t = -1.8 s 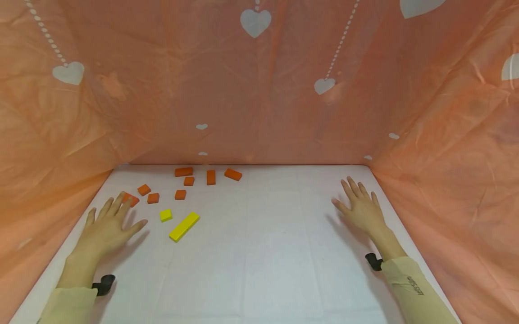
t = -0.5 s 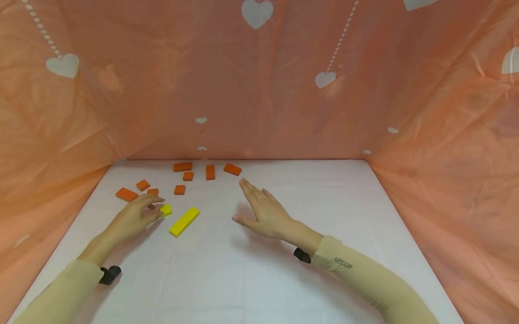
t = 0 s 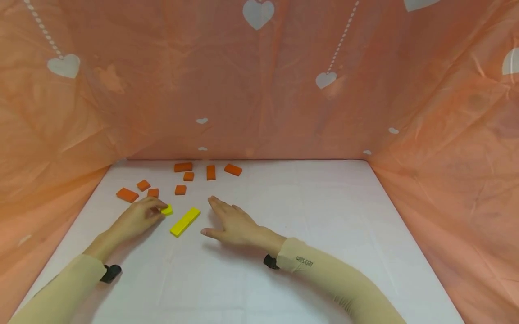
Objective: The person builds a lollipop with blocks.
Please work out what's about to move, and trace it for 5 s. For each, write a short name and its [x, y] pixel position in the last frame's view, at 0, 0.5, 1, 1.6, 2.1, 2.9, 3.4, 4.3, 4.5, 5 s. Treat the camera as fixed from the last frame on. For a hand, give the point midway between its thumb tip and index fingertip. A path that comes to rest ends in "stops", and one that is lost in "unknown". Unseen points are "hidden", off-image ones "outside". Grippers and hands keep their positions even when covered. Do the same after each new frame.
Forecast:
long yellow block: [186, 221] [186, 221] [184, 221] [182, 221] [184, 221] [199, 214] [240, 213] [265, 238] stops
small yellow square block: [166, 210] [166, 210] [167, 210] [167, 210] [167, 210] [178, 204] [212, 196] [253, 210] [255, 211] [256, 212]
left hand: [162, 214] [162, 214] [162, 214] [162, 214] [162, 214] [173, 207] [208, 201] [249, 213] [251, 214] [253, 215]
right hand: [203, 215] [186, 222] [180, 227] [178, 227] [179, 227] [195, 222] [238, 222] [263, 244] stops

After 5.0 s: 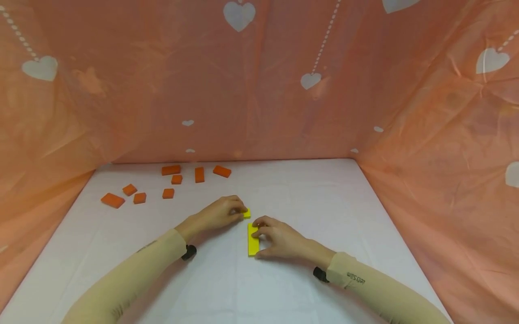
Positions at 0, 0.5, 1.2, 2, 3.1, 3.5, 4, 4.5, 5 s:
left hand: [242, 216] [245, 218] [247, 220] [247, 220] [247, 219] [230, 193] [201, 175] stops

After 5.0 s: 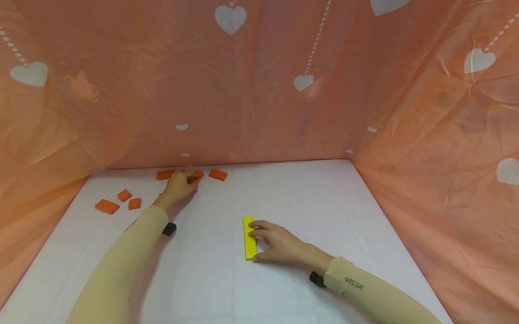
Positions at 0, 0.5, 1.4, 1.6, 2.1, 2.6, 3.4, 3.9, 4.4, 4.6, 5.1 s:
orange rectangular block: [195, 176] [204, 184] [245, 202] [247, 208] [249, 212] stops
left hand: [194, 180] [201, 187] [239, 208] [241, 212] [243, 218] [243, 217] [242, 216] [236, 209] [192, 189] [173, 187] [156, 196]

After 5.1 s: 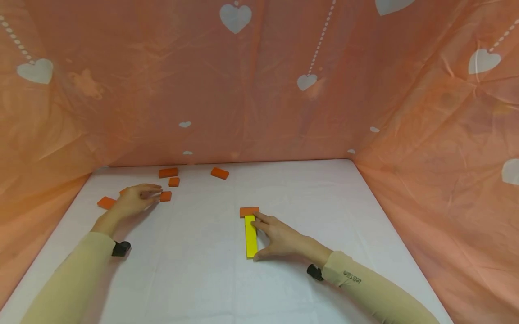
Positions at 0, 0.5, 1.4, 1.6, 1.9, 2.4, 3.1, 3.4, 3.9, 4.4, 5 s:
small orange square block: [165, 196] [166, 196] [180, 192] [191, 190] [210, 188] [236, 196] [243, 202] stops
left hand: [158, 195] [162, 197] [175, 194] [186, 192] [205, 191] [231, 198] [240, 203] stops

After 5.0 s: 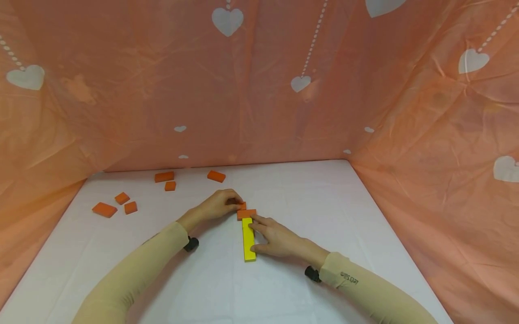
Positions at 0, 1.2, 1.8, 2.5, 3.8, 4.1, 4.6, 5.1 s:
small orange square block: [170, 185] [170, 185] [170, 185] [171, 186] [202, 179] [220, 181] [244, 194] [251, 202]
left hand: [239, 206] [196, 180] [166, 181] [166, 187] [197, 180] [216, 183] [241, 195] [250, 203]

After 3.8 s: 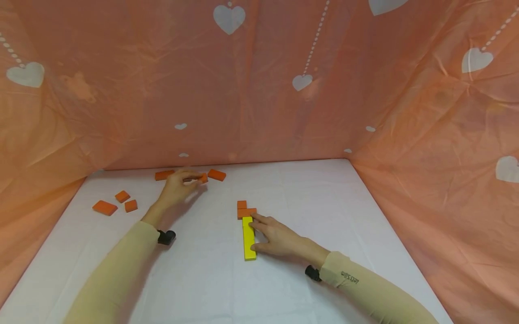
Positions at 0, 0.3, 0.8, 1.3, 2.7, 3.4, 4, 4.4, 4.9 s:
small orange square block: [203, 178] [221, 180] [245, 193] [252, 201] stops
left hand: [198, 179] [217, 182] [242, 195] [250, 203] [251, 203] [251, 203] [230, 187] [210, 179] [213, 177]

